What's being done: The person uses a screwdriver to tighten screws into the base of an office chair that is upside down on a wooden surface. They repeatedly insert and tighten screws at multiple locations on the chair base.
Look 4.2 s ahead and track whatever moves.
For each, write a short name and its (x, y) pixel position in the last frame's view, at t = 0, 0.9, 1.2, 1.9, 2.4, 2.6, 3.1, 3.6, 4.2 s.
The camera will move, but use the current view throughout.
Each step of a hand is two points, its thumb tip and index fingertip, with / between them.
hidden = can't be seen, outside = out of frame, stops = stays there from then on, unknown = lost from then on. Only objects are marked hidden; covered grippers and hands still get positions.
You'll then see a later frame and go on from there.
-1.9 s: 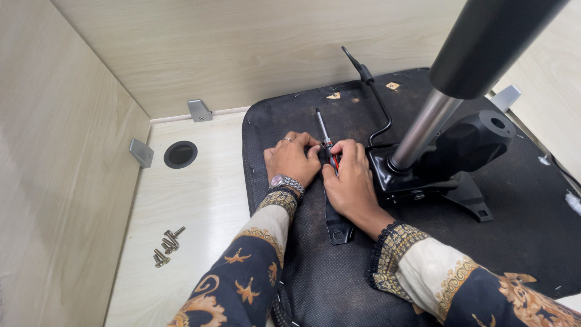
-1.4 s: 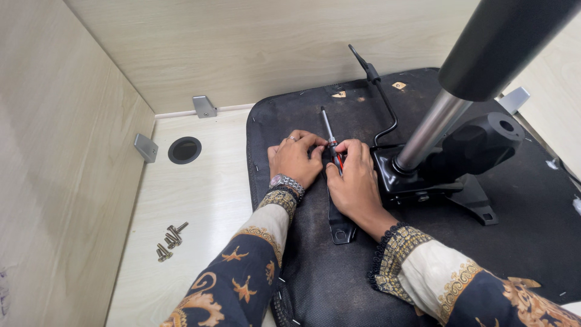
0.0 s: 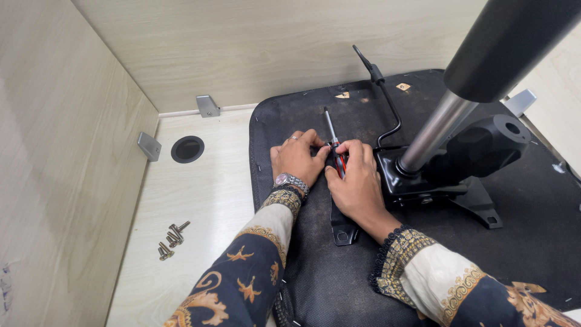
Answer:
left hand: (326, 150)/(319, 148) (320, 149)/(326, 143) (323, 149)/(328, 146) (324, 149)/(318, 146) (327, 148)/(319, 144) (325, 150)/(330, 142) (326, 148)/(328, 144) (326, 148)/(322, 145) (325, 149)/(321, 138)

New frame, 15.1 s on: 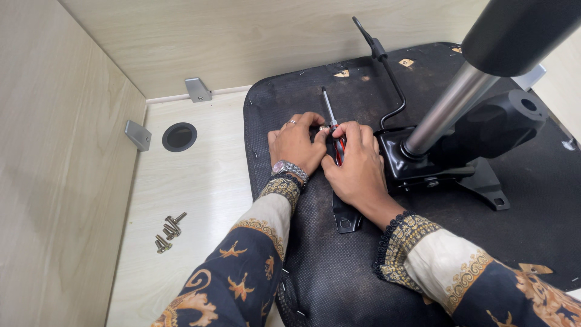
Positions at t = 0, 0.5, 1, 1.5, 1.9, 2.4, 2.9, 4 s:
right hand: (325, 159)/(338, 133) (325, 157)/(337, 132) (326, 158)/(338, 132) (329, 160)/(339, 133) (330, 160)/(339, 133) (330, 159)/(339, 133) (330, 160)/(338, 132) (338, 152)/(349, 131)

